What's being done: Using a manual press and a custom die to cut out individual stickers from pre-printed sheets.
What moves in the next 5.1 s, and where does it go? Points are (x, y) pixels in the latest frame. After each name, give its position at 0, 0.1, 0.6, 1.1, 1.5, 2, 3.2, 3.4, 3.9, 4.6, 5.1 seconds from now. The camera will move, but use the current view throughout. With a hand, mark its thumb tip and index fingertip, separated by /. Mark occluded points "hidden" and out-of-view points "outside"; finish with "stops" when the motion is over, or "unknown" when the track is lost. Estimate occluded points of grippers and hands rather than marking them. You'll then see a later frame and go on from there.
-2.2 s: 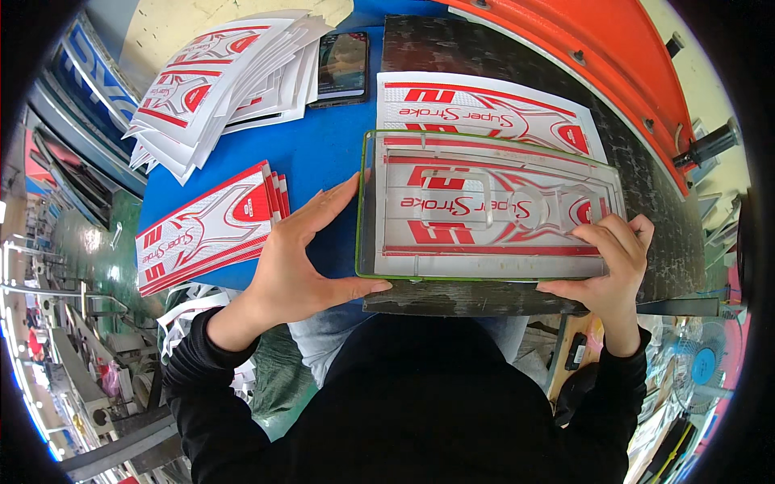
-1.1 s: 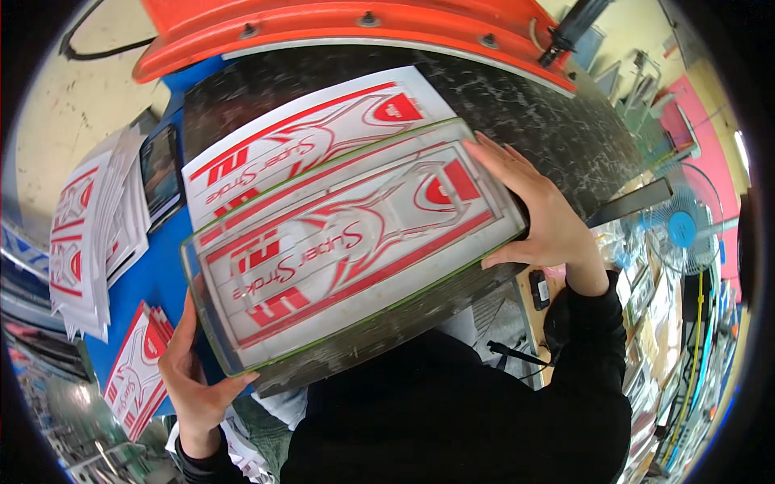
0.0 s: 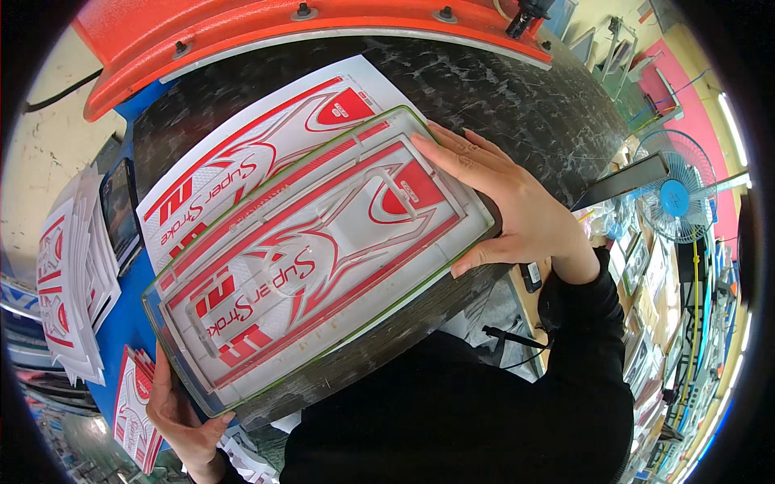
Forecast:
clear cutting die with green rim: (317, 257) (317, 257) (316, 258) (316, 259) (296, 272) (327, 250) (290, 279) (299, 266) (297, 276) (294, 270) (251, 297)

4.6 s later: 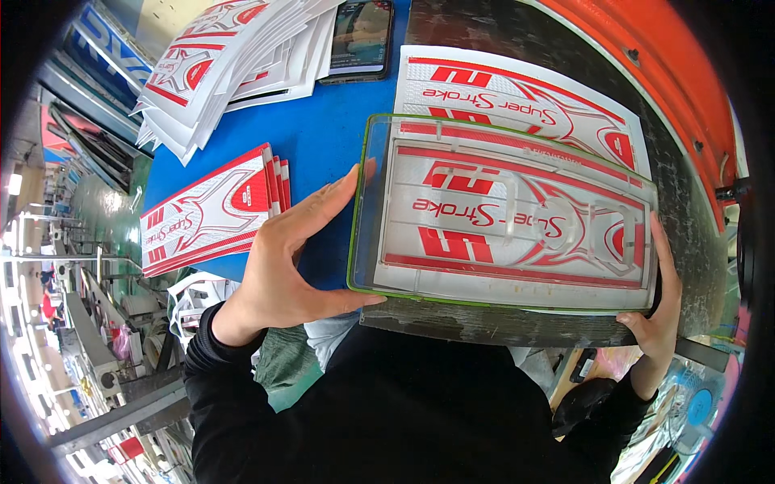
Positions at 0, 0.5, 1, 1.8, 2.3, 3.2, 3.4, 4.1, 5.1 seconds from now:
orange press swing arm: (660, 67) (660, 67) (607, 4) (670, 71) (655, 181) (598, 176) (617, 167) (633, 50) (623, 14)
left hand: (370, 295)/(362, 166) (372, 298)/(363, 163) (391, 322)/(342, 152) (526, 428)/(661, 390) unknown
right hand: (617, 318)/(654, 218) (654, 299)/(670, 210) unknown

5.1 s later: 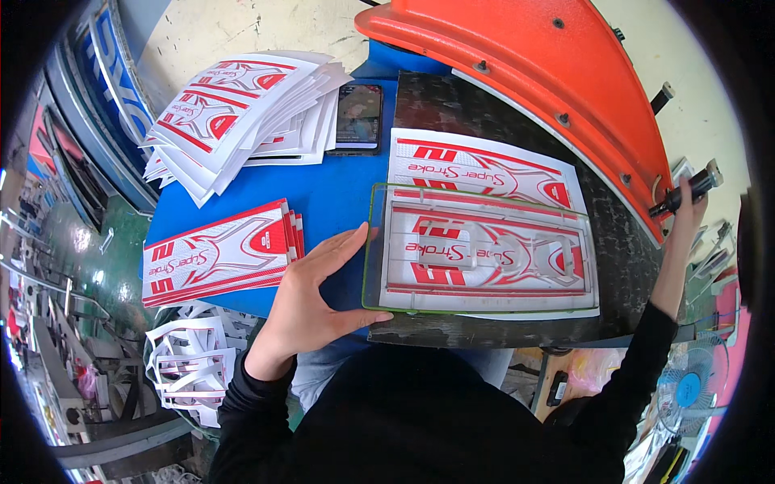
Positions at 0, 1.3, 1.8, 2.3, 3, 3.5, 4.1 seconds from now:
clear cutting die with green rim: (484, 252) (627, 182) (652, 186) (634, 175) (607, 180) (504, 214) (477, 229)
orange press swing arm: (563, 79) (583, 127) stops
white sheet with red print: (488, 218) (488, 218) (488, 218) (488, 218) (490, 261) (482, 283) (482, 283)
red and white SuperStroke sticker: (487, 253) (487, 262) (368, 200) (214, 250) stops
left hand: (382, 319)/(367, 226) (407, 249)/(405, 207) (219, 191)/(214, 175) (135, 236)/(125, 217) (473, 339)/(478, 257) (385, 293)/(394, 224) (380, 296)/(371, 205)
right hand: (684, 173)/(691, 173) (609, 307)/(599, 255) (628, 307)/(615, 257) (633, 302)/(617, 256) (621, 306)/(641, 261) (556, 297)/(584, 250) (528, 307)/(554, 258)

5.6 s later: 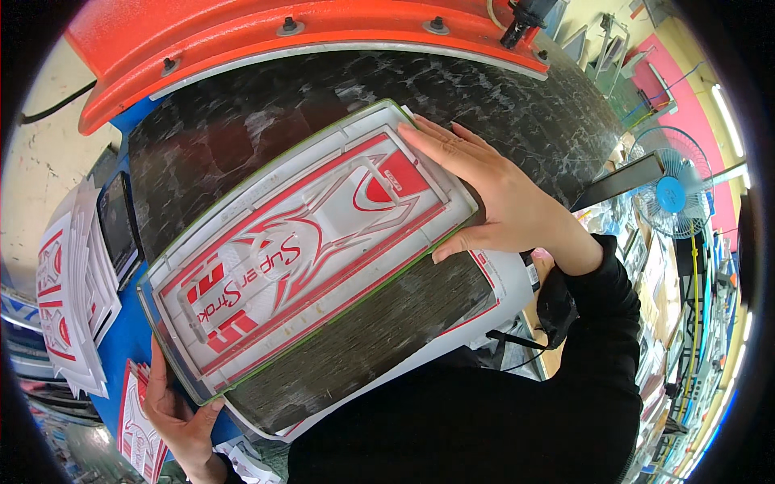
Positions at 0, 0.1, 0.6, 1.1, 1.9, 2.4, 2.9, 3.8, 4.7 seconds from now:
clear cutting die with green rim: (308, 249) (307, 248) (304, 251) (305, 252) (295, 258) (266, 271) (260, 267) stops
orange press swing arm: (297, 27) (297, 27) (297, 27) (297, 27) (297, 27) (297, 27) outside hidden (114, 390)
left hand: (222, 394)/(156, 330) (222, 394)/(156, 329) (221, 394)/(154, 330) (225, 395)/(155, 327) (240, 400)/(166, 328) (243, 395)/(167, 328) (241, 390)/(162, 325) unknown
right hand: (434, 259)/(402, 132) (434, 260)/(402, 132) (436, 261)/(403, 133) (444, 263)/(410, 131) (457, 254)/(425, 128) (516, 141)/(499, 64) outside (674, 339)/(616, 79) outside

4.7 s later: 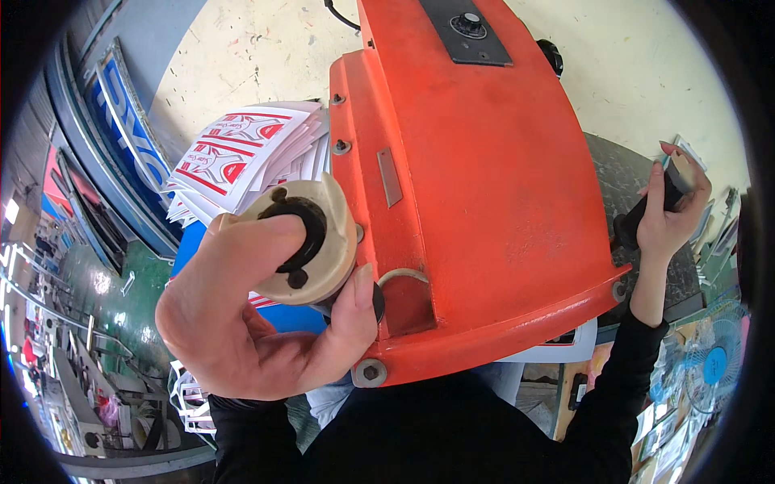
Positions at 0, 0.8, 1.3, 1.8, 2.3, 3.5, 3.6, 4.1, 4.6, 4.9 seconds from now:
clear cutting die with green rim: (460, 238) (460, 238) (460, 238) (460, 238) (460, 238) (457, 241) (456, 237) (466, 235) (503, 166) (627, 170)
orange press swing arm: (478, 188) (484, 171) (487, 120) (520, 88) (533, 112) stops
left hand: (377, 347)/(211, 254) (395, 294)/(312, 178) (387, 298)/(333, 206) (386, 298)/(336, 208) (386, 301)/(346, 213) (380, 303)/(359, 222) (380, 303)/(357, 220) (387, 305)/(347, 209) (391, 291)/(389, 221) (402, 256)/(403, 212)
right hand: (658, 161)/(680, 150) (674, 138)/(698, 125) (699, 200)/(671, 167) (674, 132)/(672, 141) (643, 162)/(654, 150) (510, 301)/(525, 253) (510, 300)/(526, 252) (512, 300)/(532, 249) (563, 274)/(562, 228) (630, 256)/(592, 214)

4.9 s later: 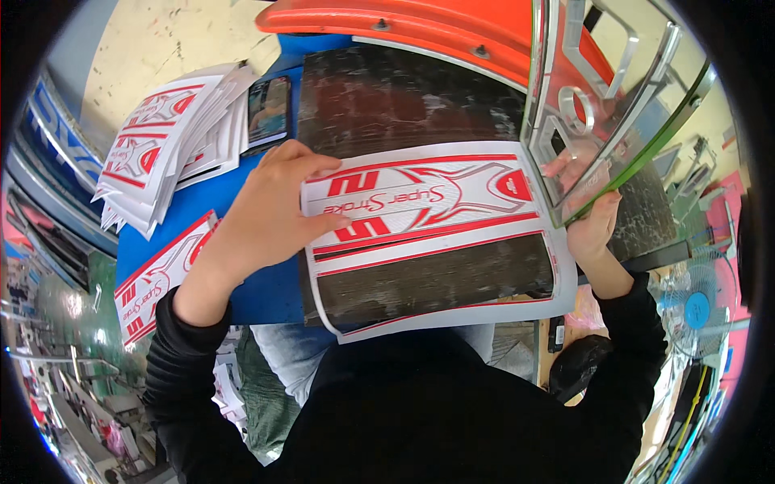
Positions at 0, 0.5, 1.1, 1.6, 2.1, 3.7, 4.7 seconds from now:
clear cutting die with green rim: (605, 103) (594, 113) (590, 111) (614, 141) (596, 144) (620, 151) (632, 102)
white sheet with red print: (436, 242) (436, 242) (436, 242) (422, 266) (177, 419) (192, 377) hidden
red and white SuperStroke sticker: (421, 200) (227, 149) (174, 273) stops
white sheet with red print: (148, 131) (148, 131) (148, 131) (148, 131) (148, 131) (149, 81) hidden
left hand: (337, 218)/(332, 165) (127, 236)/(122, 220) (169, 260)/(132, 225) (302, 342)/(302, 319) (117, 416)/(109, 413) (100, 115)/(99, 107) unknown
right hand: (617, 203)/(564, 151) (642, 196)/(594, 151) (637, 191)/(592, 149) (654, 221)/(617, 170) (642, 195)/(609, 157) (650, 240)/(604, 194) (641, 223)/(621, 184)

